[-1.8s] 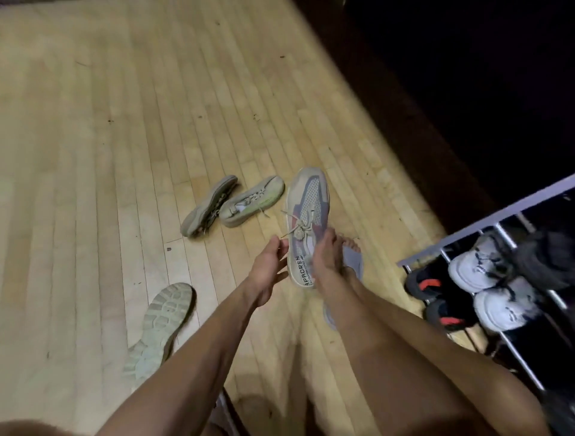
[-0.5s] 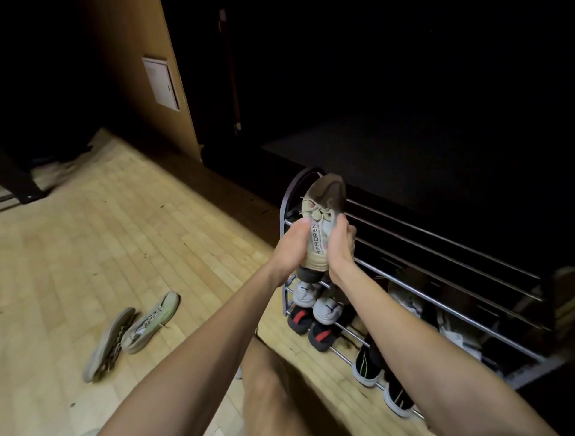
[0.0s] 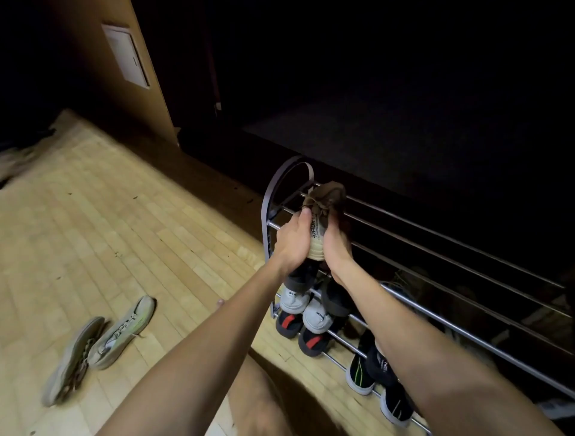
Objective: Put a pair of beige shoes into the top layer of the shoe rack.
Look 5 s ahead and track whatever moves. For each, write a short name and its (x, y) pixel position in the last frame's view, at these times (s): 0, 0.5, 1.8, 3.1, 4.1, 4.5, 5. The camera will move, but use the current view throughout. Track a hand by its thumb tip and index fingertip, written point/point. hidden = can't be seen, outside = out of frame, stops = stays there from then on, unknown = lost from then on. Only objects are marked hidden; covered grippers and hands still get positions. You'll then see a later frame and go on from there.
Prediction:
beige and grey chunky sneaker: (321, 218) (311, 214) stops
beige sneaker with green stripe: (74, 360) (74, 360) (74, 360) (74, 360) (55, 352) (75, 357) (75, 357)
left hand: (305, 206)/(311, 213) (284, 201)/(291, 217) outside (22, 415)/(32, 415) (49, 380)/(49, 376) (52, 416)/(50, 406) outside
right hand: (332, 200)/(330, 215) (317, 203)/(315, 214) (34, 303)/(24, 340) (90, 356)/(89, 377) (116, 350)/(110, 369) (110, 358)/(105, 377) (92, 400)/(98, 419)

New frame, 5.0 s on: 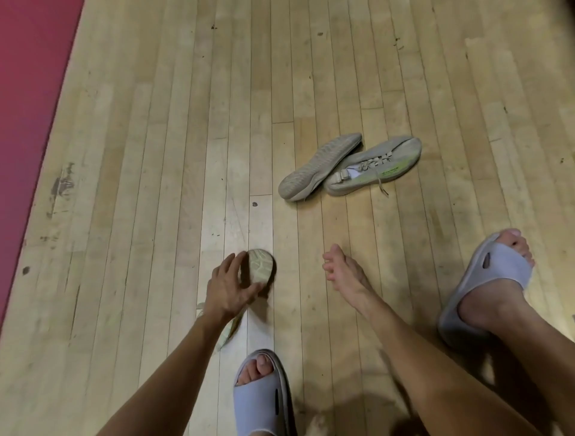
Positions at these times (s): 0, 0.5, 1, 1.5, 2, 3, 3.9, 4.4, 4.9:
beige and grey chunky sneaker: (243, 292) (255, 287) (329, 243) hidden hidden hidden hidden hidden hidden
left hand: (264, 281)/(242, 254) (277, 288)/(245, 245) (393, 237)/(316, 101) unknown
right hand: (334, 241)/(320, 256) (332, 249)/(319, 260) (506, 193)/(433, 203) unknown

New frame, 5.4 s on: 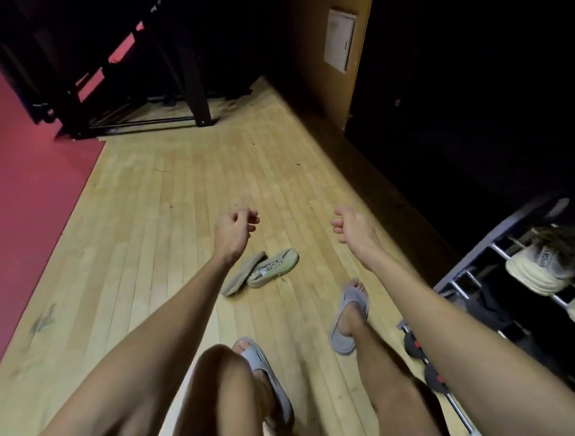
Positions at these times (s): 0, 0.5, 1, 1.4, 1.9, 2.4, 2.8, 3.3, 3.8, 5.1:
beige sneaker with green stripe: (243, 274) (243, 274) (247, 265) (247, 268) (253, 256) (308, 212) (453, 221) outside outside outside
left hand: (246, 210)/(259, 217) (233, 253)/(241, 255) (238, 277)/(232, 273) (237, 285)/(232, 280) (247, 267)/(248, 269) (295, 235)/(300, 239) (421, 262)/(446, 269) outside outside outside
right hand: (341, 205)/(330, 215) (292, 244)/(285, 254) (279, 263)/(277, 274) (285, 278)/(281, 286) (292, 255)/(287, 264) (361, 217)/(348, 219) (503, 242)/(506, 212) outside outside outside

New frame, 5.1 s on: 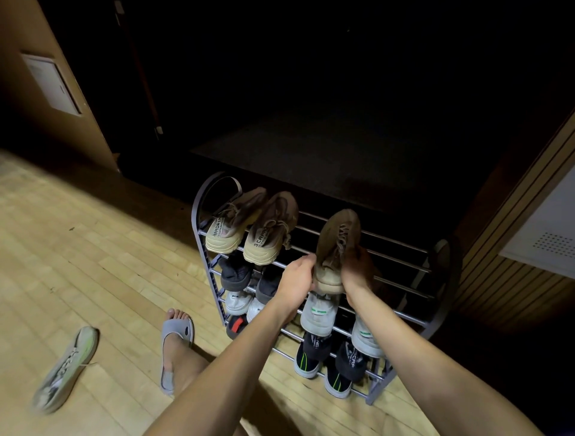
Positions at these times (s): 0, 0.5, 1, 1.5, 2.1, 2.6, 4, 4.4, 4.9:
beige sneaker with green stripe: (66, 369) (66, 369) (66, 369) (66, 369) (66, 369) (66, 369) (43, 352) (16, 306) (2, 260)
left hand: (314, 257)/(325, 269) (298, 248)/(308, 249) (191, 243)/(205, 243) outside outside outside (31, 368)/(17, 374) outside outside
right hand: (354, 238)/(345, 244) (363, 239)/(349, 247) (304, 218)/(295, 208) (146, 233)/(128, 231) (13, 299)/outside (61, 333)/(54, 340) (82, 329)/(84, 338) (69, 292)/(69, 300) (48, 261)/(50, 246)

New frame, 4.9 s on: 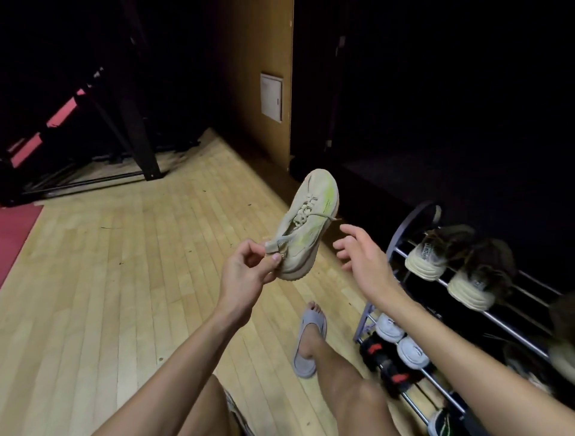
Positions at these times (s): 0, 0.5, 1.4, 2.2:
beige sneaker with green stripe: (306, 224) (444, 248) outside outside
left hand: (278, 257)/(267, 261) (417, 294)/(405, 296) outside outside
right hand: (347, 237)/(339, 225) (471, 265)/(487, 243) outside outside

